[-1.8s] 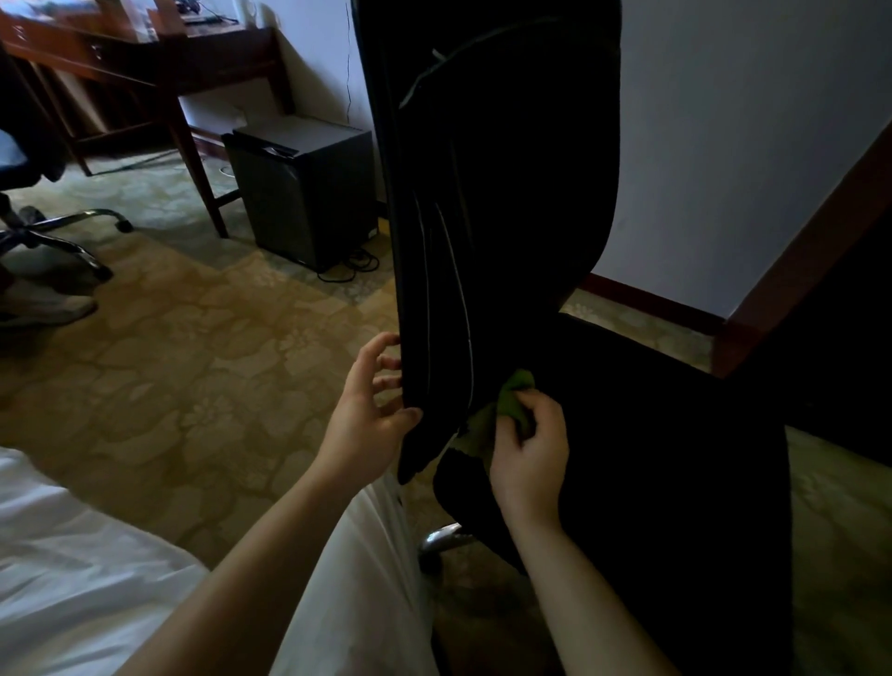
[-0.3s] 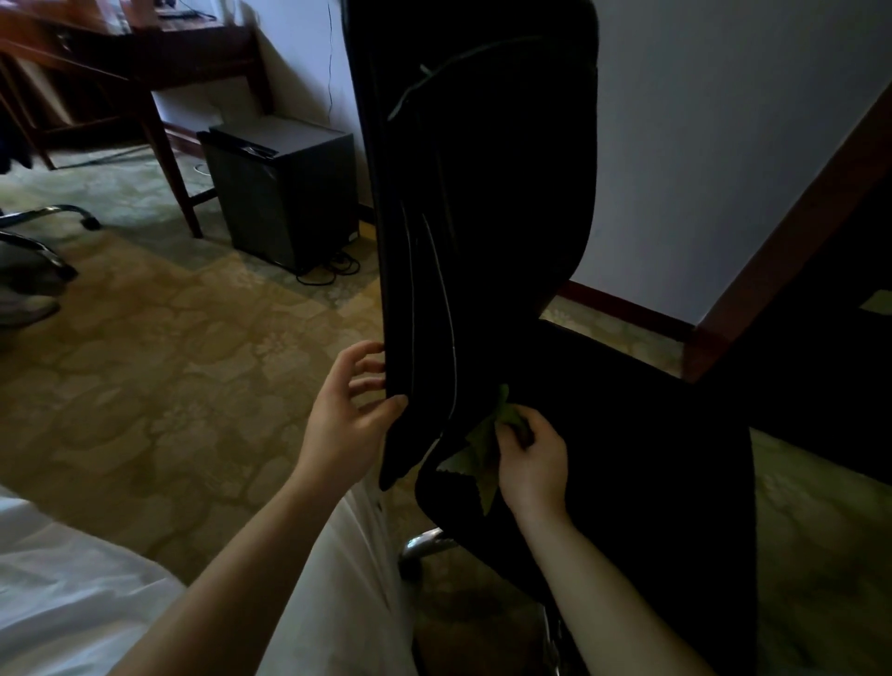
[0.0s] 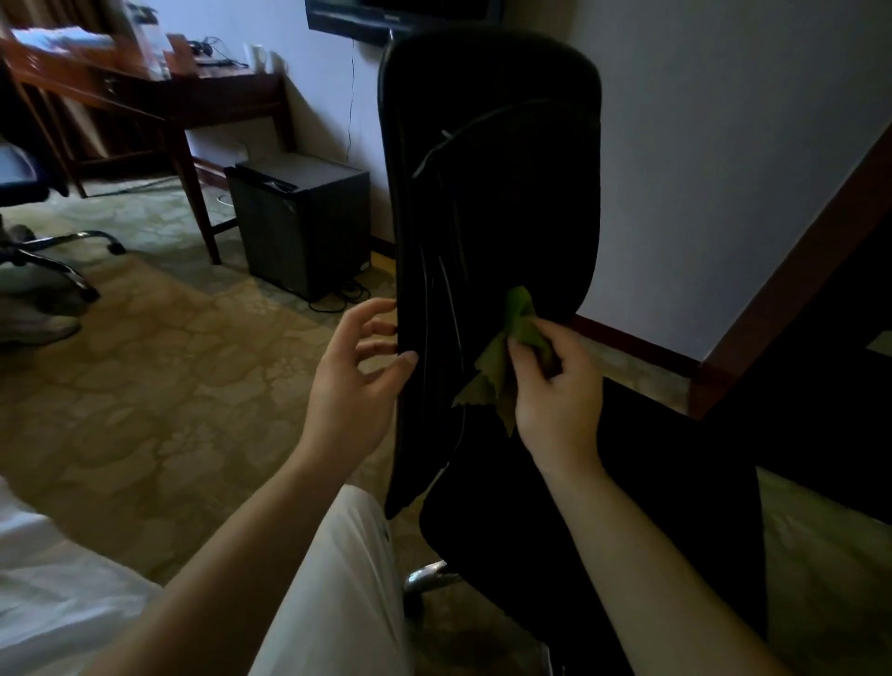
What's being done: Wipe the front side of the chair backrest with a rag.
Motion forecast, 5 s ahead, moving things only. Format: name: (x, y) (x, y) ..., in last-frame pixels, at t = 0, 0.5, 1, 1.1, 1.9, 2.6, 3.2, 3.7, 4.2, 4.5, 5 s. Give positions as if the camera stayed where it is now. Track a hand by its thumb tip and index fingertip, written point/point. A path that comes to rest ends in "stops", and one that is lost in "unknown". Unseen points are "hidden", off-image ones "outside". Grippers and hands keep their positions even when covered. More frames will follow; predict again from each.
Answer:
green cleaning rag: (506, 351) (476, 301) (476, 290) (479, 312) (484, 333) (484, 332) (461, 282) (480, 351) (481, 330) (484, 342) (483, 362)
left hand: (414, 356)/(400, 307) (418, 286)/(402, 232) (413, 293)/(397, 236) (415, 294)/(396, 235) (414, 311)/(399, 243) (409, 317)/(397, 248) (409, 316)/(397, 247) (410, 357)/(401, 273) stops
right hand: (517, 338)/(517, 323) (475, 301)/(480, 273) (455, 318)/(456, 273) (465, 337)/(463, 299) (469, 350)/(466, 319) (455, 358)/(463, 319) (458, 293)/(460, 268) (470, 366)/(470, 348) (464, 357)/(467, 325) (472, 361)/(471, 341) (466, 387)/(467, 371)

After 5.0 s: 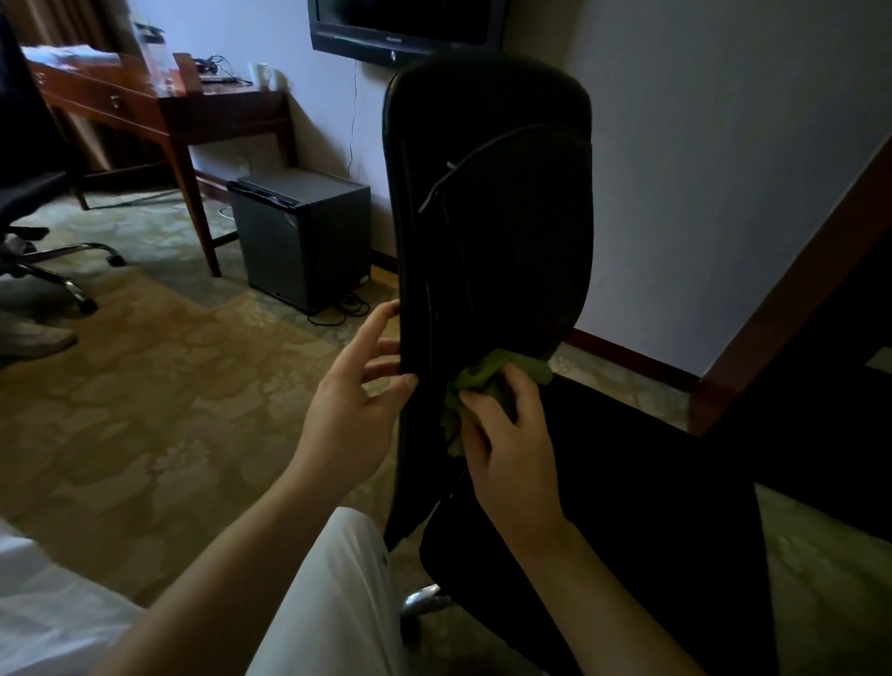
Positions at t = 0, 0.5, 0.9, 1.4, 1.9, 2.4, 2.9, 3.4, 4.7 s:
green cleaning rag: (485, 385) (481, 342) (484, 373) (482, 353) (485, 397) (472, 372) (492, 414) (470, 374) (490, 382)
left hand: (412, 376)/(399, 302) (413, 377)/(402, 304) (411, 375)/(397, 301) (411, 376)/(400, 304) (412, 376)/(396, 303) (411, 377)/(397, 304) (411, 377)/(396, 305) (414, 416)/(407, 337) (424, 412)/(406, 333)
right hand: (468, 410)/(468, 394) (459, 372)/(458, 341) (467, 398)/(461, 384) (473, 381)/(467, 356) (467, 429)/(468, 420) (470, 393)/(471, 372) (495, 426)/(497, 406) (465, 394)/(468, 367) (464, 411)/(465, 384)

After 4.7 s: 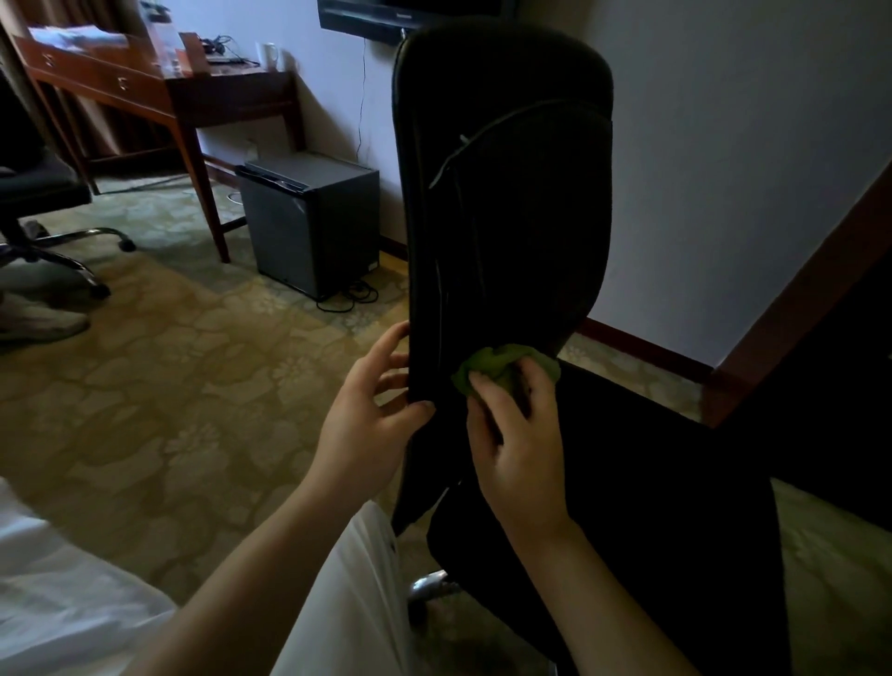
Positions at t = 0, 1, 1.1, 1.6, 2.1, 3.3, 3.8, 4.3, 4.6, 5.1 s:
green cleaning rag: (502, 371) (506, 401) (507, 401) (503, 400) (509, 393) (499, 392) (493, 398) (500, 420) (501, 401) (498, 434)
left hand: (433, 400)/(415, 318) (426, 412)/(415, 330) (426, 411)/(417, 333) (424, 417)/(411, 334) (422, 416)/(412, 335) (421, 419)/(412, 340) (426, 421)/(410, 339) (412, 431)/(408, 358) (415, 434)/(408, 360) (415, 441)/(407, 359)
right hand: (474, 400)/(476, 372) (478, 431)/(488, 438) (485, 427)/(490, 433) (483, 431)/(483, 405) (498, 419)/(504, 401) (477, 429)/(481, 417) (480, 424)/(485, 414) (479, 452)/(482, 444) (483, 435)/(486, 421) (481, 467)/(483, 457)

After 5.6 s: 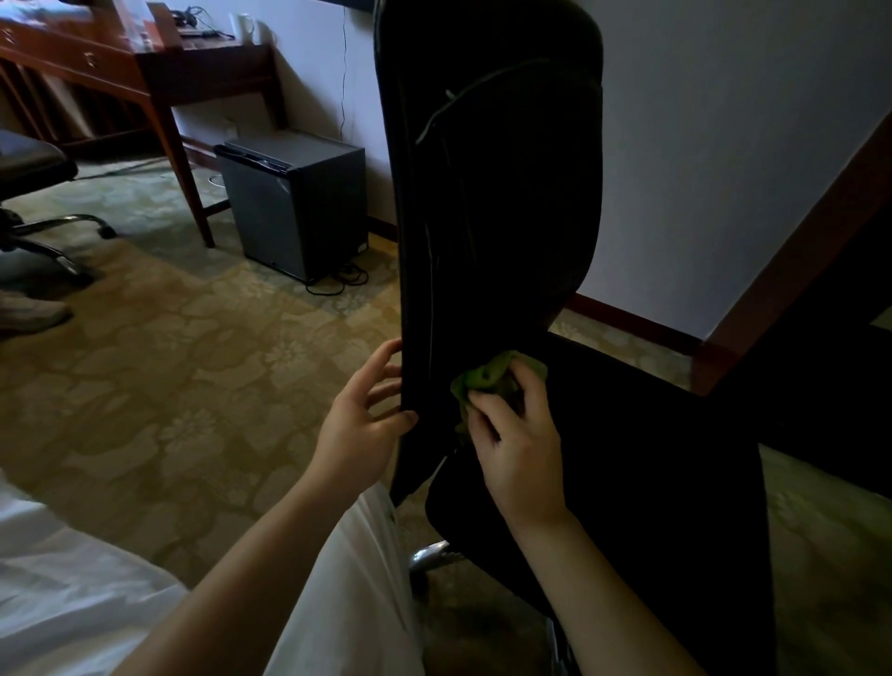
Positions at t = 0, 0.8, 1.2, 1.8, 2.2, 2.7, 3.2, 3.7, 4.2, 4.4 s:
green cleaning rag: (489, 381) (489, 401) (485, 415) (490, 433) (484, 406) (480, 415) (479, 415) (479, 479) (485, 184) (468, 205)
left hand: (414, 414)/(407, 341) (412, 410)/(409, 348) (412, 408)/(407, 348) (411, 410)/(409, 350) (409, 410)/(407, 352) (396, 418)/(403, 357) (405, 409)/(406, 359) (406, 390)/(405, 341) (390, 223)/(395, 161) (384, 217)/(393, 154)
right hand: (472, 410)/(474, 398) (471, 427)/(472, 420) (477, 442)/(472, 422) (490, 456)/(489, 444) (474, 433)/(477, 420) (469, 440)/(471, 431) (470, 439)/(472, 428) (476, 494)/(481, 478) (471, 215)/(478, 192) (447, 253)/(444, 218)

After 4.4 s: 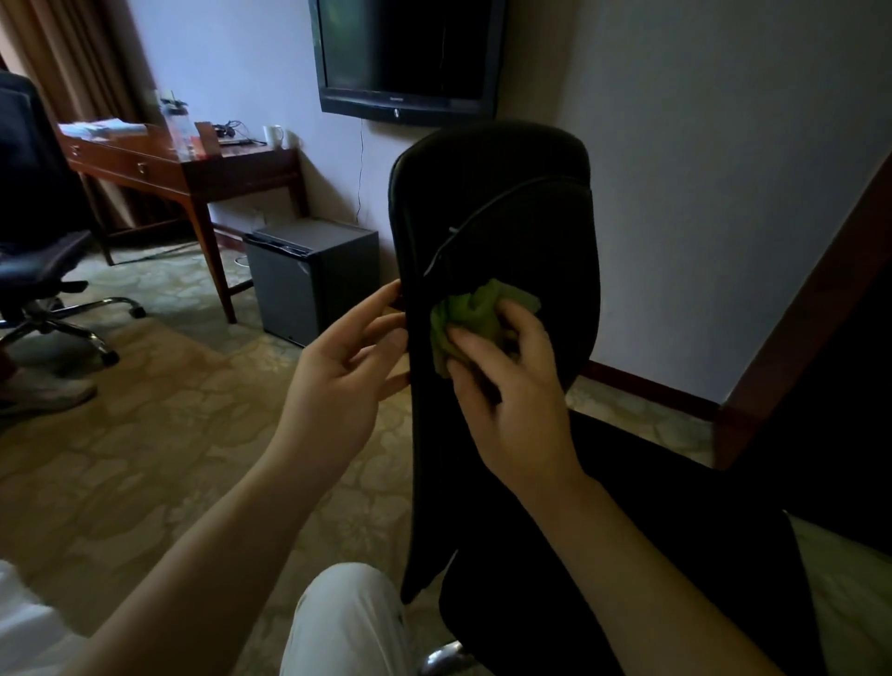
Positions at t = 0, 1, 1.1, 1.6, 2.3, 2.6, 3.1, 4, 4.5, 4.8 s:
green cleaning rag: (474, 318) (476, 343) (480, 361) (500, 383) (466, 372) (461, 404) (463, 398) (462, 415) (468, 462) (473, 418)
left hand: (398, 335)/(406, 280) (412, 353)/(414, 309) (414, 356)/(416, 311) (415, 361)/(415, 322) (416, 365)/(418, 326) (416, 364)/(418, 326) (418, 369)/(422, 326) (418, 393)/(416, 344) (422, 405)/(419, 341) (423, 425)/(418, 351)
right hand: (456, 362)/(452, 328) (460, 383)/(460, 352) (462, 397)/(462, 383) (499, 416)/(498, 393) (459, 396)/(469, 340) (454, 419)/(460, 405) (458, 406)/(460, 361) (455, 425)/(458, 375) (465, 465)/(470, 457) (471, 425)/(471, 399)

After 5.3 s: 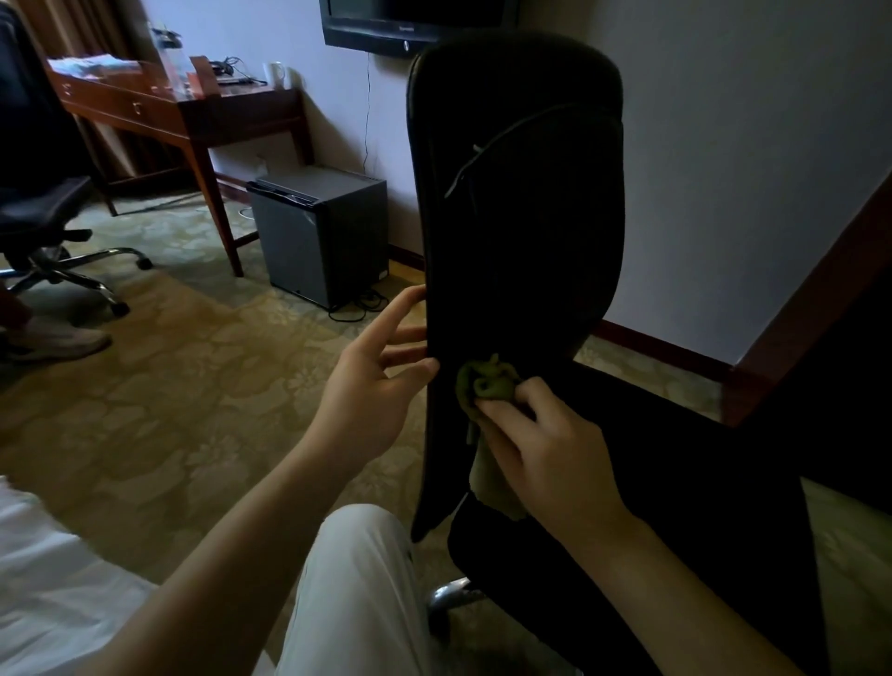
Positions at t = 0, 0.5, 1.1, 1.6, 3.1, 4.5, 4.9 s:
green cleaning rag: (488, 404) (472, 372) (482, 387) (467, 393) (478, 421) (470, 421) (474, 447)
left hand: (435, 357)/(430, 283) (433, 357)/(432, 281) (434, 363)/(435, 287) (432, 363)/(432, 288) (437, 356)/(430, 285) (430, 400)/(436, 347) (424, 420)/(436, 370)
right hand: (485, 414)/(484, 404) (482, 383)/(479, 357) (484, 402)/(475, 359) (470, 394)/(473, 363) (473, 426)/(478, 403) (462, 411)/(468, 398) (476, 443)/(481, 432)

